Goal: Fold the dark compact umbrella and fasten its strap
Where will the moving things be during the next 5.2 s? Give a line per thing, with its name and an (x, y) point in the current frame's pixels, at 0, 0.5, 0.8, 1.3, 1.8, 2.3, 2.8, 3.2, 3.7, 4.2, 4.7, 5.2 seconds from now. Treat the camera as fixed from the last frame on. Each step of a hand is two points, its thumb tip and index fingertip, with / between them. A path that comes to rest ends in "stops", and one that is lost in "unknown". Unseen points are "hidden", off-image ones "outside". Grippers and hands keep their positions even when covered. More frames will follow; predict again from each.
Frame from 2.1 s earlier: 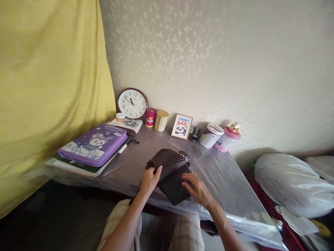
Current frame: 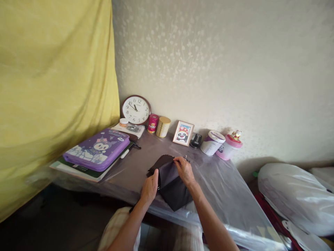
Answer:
right hand: (176, 161)/(174, 161) (170, 162)/(166, 159) (174, 164)/(171, 162) (181, 214)/(177, 201) (189, 206)/(182, 202) (196, 199)/(190, 197) (181, 169)/(178, 167) (173, 162)/(170, 161) (169, 163)/(166, 160) (180, 169)/(177, 167) (182, 218)/(179, 201) (183, 213)/(179, 202)

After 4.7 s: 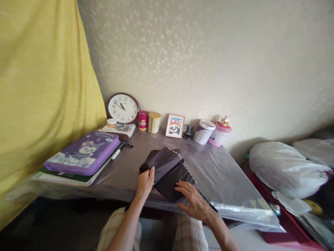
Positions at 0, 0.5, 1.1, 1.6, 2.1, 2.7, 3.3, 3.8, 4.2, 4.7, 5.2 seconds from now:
right hand: (179, 205)/(175, 190) (179, 200)/(175, 191) (188, 189)/(182, 186) (184, 171)/(180, 170) (171, 157)/(167, 157) (164, 157)/(161, 154) (181, 169)/(178, 167) (176, 199)/(172, 192) (179, 192)/(173, 190) (183, 187)/(177, 187) (185, 183)/(179, 182)

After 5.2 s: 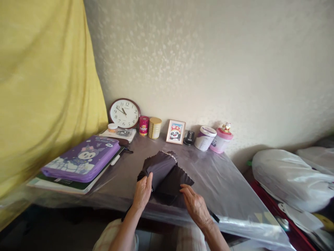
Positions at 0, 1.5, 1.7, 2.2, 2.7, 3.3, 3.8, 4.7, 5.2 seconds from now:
left hand: (151, 174)/(151, 186) (153, 175)/(153, 186) (152, 174)/(152, 187) (151, 174)/(150, 187) (152, 175)/(150, 188) (152, 175)/(150, 189) (152, 175)/(150, 189) (153, 176)/(150, 187) (158, 179)/(153, 186)
right hand: (186, 193)/(180, 192) (156, 165)/(152, 161) (159, 165)/(157, 163) (185, 181)/(182, 179) (174, 207)/(170, 196) (171, 207)/(169, 199) (175, 200)/(171, 196) (179, 176)/(175, 175) (168, 163)/(165, 163)

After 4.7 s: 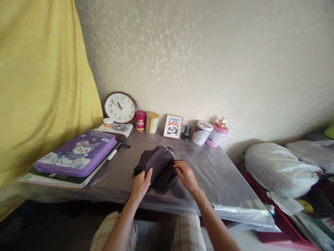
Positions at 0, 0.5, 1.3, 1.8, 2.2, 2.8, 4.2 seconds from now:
left hand: (151, 169)/(148, 180) (156, 172)/(151, 179) (150, 168)/(147, 181) (149, 167)/(145, 180) (147, 166)/(139, 178) (147, 166)/(143, 178) (165, 183)/(161, 190)
right hand: (177, 169)/(173, 168) (166, 157)/(163, 157) (176, 159)/(173, 157) (182, 164)/(181, 163) (182, 167)/(180, 163) (185, 170)/(184, 169) (172, 161)/(170, 163)

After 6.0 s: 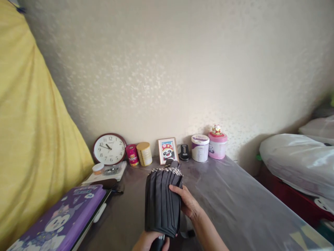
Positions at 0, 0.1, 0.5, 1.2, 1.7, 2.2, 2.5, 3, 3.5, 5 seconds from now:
dark compact umbrella: (164, 200) (164, 200) (164, 201) (168, 202) (172, 203) (173, 204) (174, 203) (172, 203) (172, 205) (156, 210)
right hand: (171, 186)/(168, 184) (171, 187)/(168, 185) (167, 191)/(168, 183) (168, 190)/(168, 186) (173, 185)/(171, 188) (175, 183)/(173, 186) (177, 182)/(174, 186) (173, 185)/(171, 184) (172, 185)/(177, 184) (170, 197)/(170, 203)

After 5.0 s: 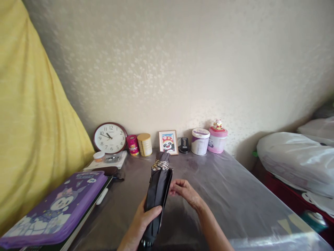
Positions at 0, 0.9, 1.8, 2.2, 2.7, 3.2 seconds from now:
left hand: (162, 205)/(162, 199) (164, 203)/(153, 186) (163, 198)/(164, 197) (158, 197)/(161, 205) (156, 196)/(157, 203) (162, 201)/(161, 188)
right hand: (171, 184)/(170, 190) (165, 183)/(167, 191) (171, 178)/(171, 182) (171, 183)/(172, 178) (180, 176)/(179, 177) (169, 185)/(167, 186)

